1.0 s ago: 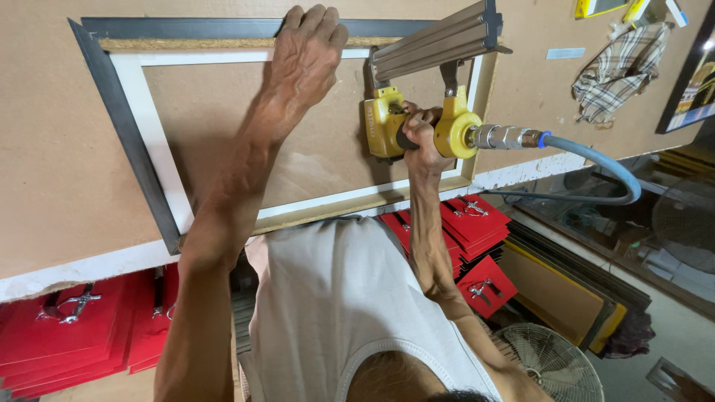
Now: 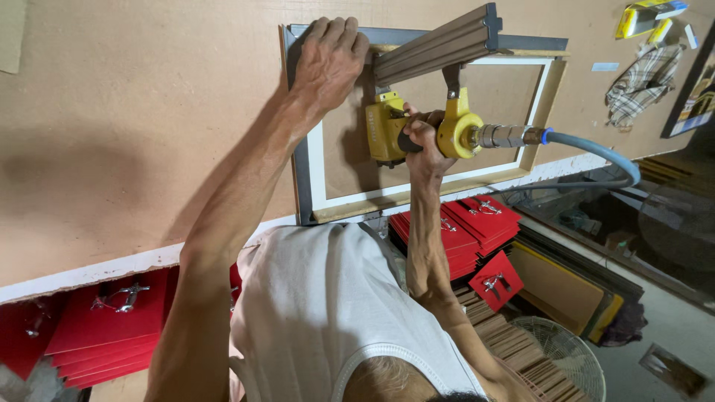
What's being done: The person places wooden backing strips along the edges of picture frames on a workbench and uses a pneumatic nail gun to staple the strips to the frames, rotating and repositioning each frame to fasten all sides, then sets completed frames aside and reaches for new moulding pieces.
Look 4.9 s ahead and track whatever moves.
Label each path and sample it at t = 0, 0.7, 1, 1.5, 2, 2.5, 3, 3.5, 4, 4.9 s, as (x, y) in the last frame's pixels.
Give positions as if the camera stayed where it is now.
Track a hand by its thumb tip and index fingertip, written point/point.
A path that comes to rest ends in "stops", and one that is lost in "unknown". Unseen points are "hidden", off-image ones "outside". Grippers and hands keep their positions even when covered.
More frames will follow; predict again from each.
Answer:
yellow pneumatic nail gun: (425, 114) (416, 127) (453, 123) (471, 101) (472, 87) (452, 83) (454, 81) (443, 64) (393, 49) (393, 119)
short wooden backing strip: hidden hidden hidden outside outside (247, 88) (294, 111) (309, 122) (313, 115) (312, 122)
left hand: (345, 55)/(351, 35) (344, 60)/(350, 52) (356, 55)/(359, 57) (343, 43)/(338, 15) outside (255, 134)/(239, 123) (298, 143)/(283, 127) (310, 146)/(295, 128) (314, 142)/(298, 126) (318, 155)/(300, 144)
right hand: (420, 123)/(423, 124) (408, 145)/(417, 131) (440, 130)/(446, 130) (469, 101)/(486, 89) (478, 86)/(494, 63) (450, 91)/(459, 82) (454, 91)/(463, 81) (448, 84)/(454, 74) (403, 66)/(415, 64) (405, 136)/(416, 134)

